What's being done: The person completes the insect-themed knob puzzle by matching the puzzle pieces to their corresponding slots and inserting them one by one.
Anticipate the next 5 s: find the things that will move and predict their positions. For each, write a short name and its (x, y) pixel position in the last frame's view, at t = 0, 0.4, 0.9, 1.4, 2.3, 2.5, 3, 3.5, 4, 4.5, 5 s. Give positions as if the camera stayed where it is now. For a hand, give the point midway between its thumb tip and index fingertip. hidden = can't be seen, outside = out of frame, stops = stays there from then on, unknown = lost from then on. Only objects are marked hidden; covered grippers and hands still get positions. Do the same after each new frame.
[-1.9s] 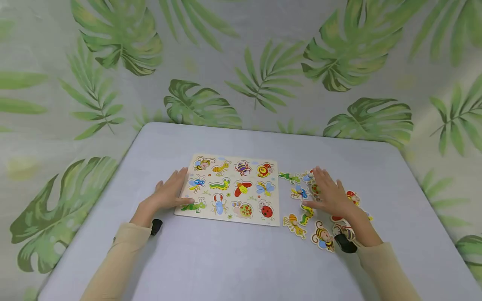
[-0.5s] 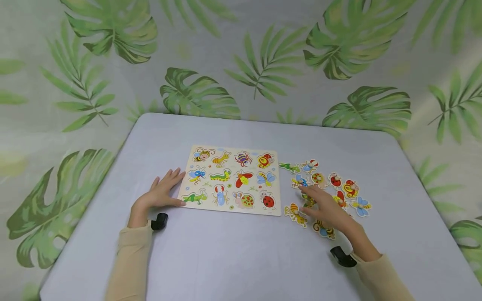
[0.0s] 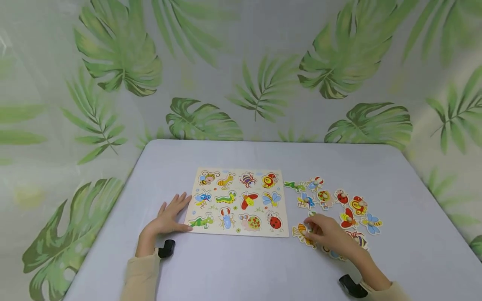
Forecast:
orange striped ant puzzle piece: (301, 233) (301, 233) (302, 236) (302, 235) (299, 229) (298, 227) (294, 221) (290, 218) (282, 215) (277, 212) (271, 208)
right hand: (305, 228) (303, 231) (303, 236) (304, 236) (303, 228) (301, 227) (298, 221) (293, 215) (288, 213) (283, 210) (276, 206)

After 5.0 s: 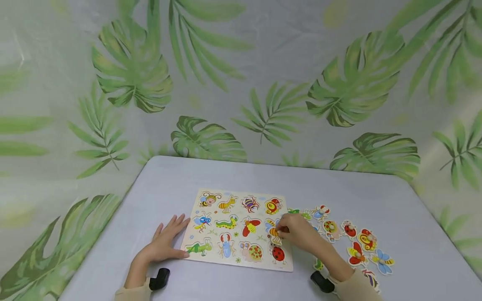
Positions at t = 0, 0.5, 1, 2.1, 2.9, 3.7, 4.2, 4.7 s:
orange striped ant puzzle piece: (274, 234) (266, 228) (260, 224) (245, 212) (234, 207) (225, 208) stops
right hand: (279, 232) (270, 224) (262, 220) (247, 209) (237, 203) (230, 204) (227, 204) (226, 204)

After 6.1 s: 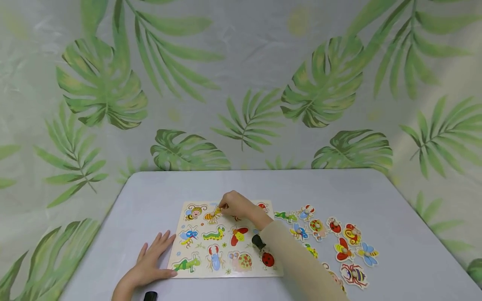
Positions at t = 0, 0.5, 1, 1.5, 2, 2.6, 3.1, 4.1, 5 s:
green grasshopper puzzle piece: (285, 217) (285, 217) (285, 217) (285, 217) (285, 217) (283, 215) (282, 214) (282, 213) (270, 217)
right hand: (223, 209) (239, 204) (258, 205) (275, 207) (286, 211) (287, 213) (287, 213) (287, 211) (276, 214)

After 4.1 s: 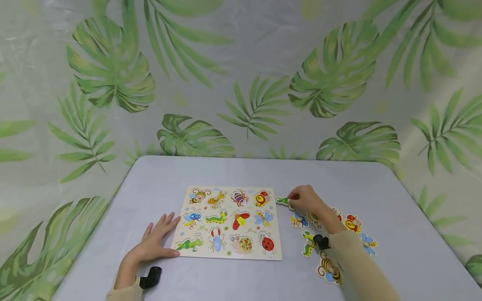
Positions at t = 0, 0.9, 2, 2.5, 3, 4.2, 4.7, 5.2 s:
green grasshopper puzzle piece: (285, 201) (274, 204) (253, 209) (244, 214) (233, 221) (210, 236) (200, 239) (189, 241)
right hand: (290, 200) (278, 202) (258, 208) (249, 213) (239, 219) (217, 233) (207, 236) (200, 238)

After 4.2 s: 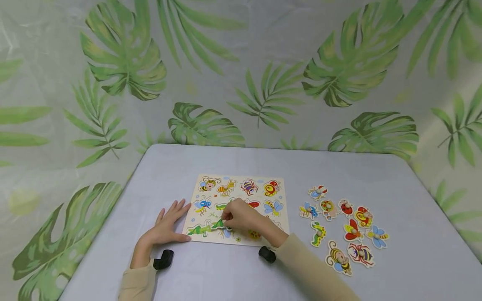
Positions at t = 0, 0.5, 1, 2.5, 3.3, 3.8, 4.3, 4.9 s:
green grasshopper puzzle piece: (220, 224) (211, 227) (200, 229) (196, 229) (200, 229) stops
right hand: (227, 222) (217, 224) (210, 226) (204, 228) (232, 215) (256, 207) (287, 205) (308, 204)

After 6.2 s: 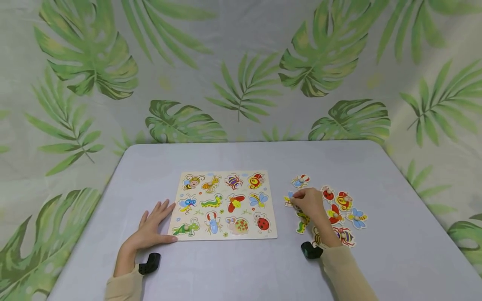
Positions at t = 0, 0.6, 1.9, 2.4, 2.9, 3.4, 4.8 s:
blue mosquito puzzle piece: (291, 199) (290, 199) (286, 199) (281, 199) (274, 200) (263, 200) (234, 202)
right hand: (294, 198) (294, 197) (291, 196) (286, 198) (280, 199) (270, 199) (240, 201)

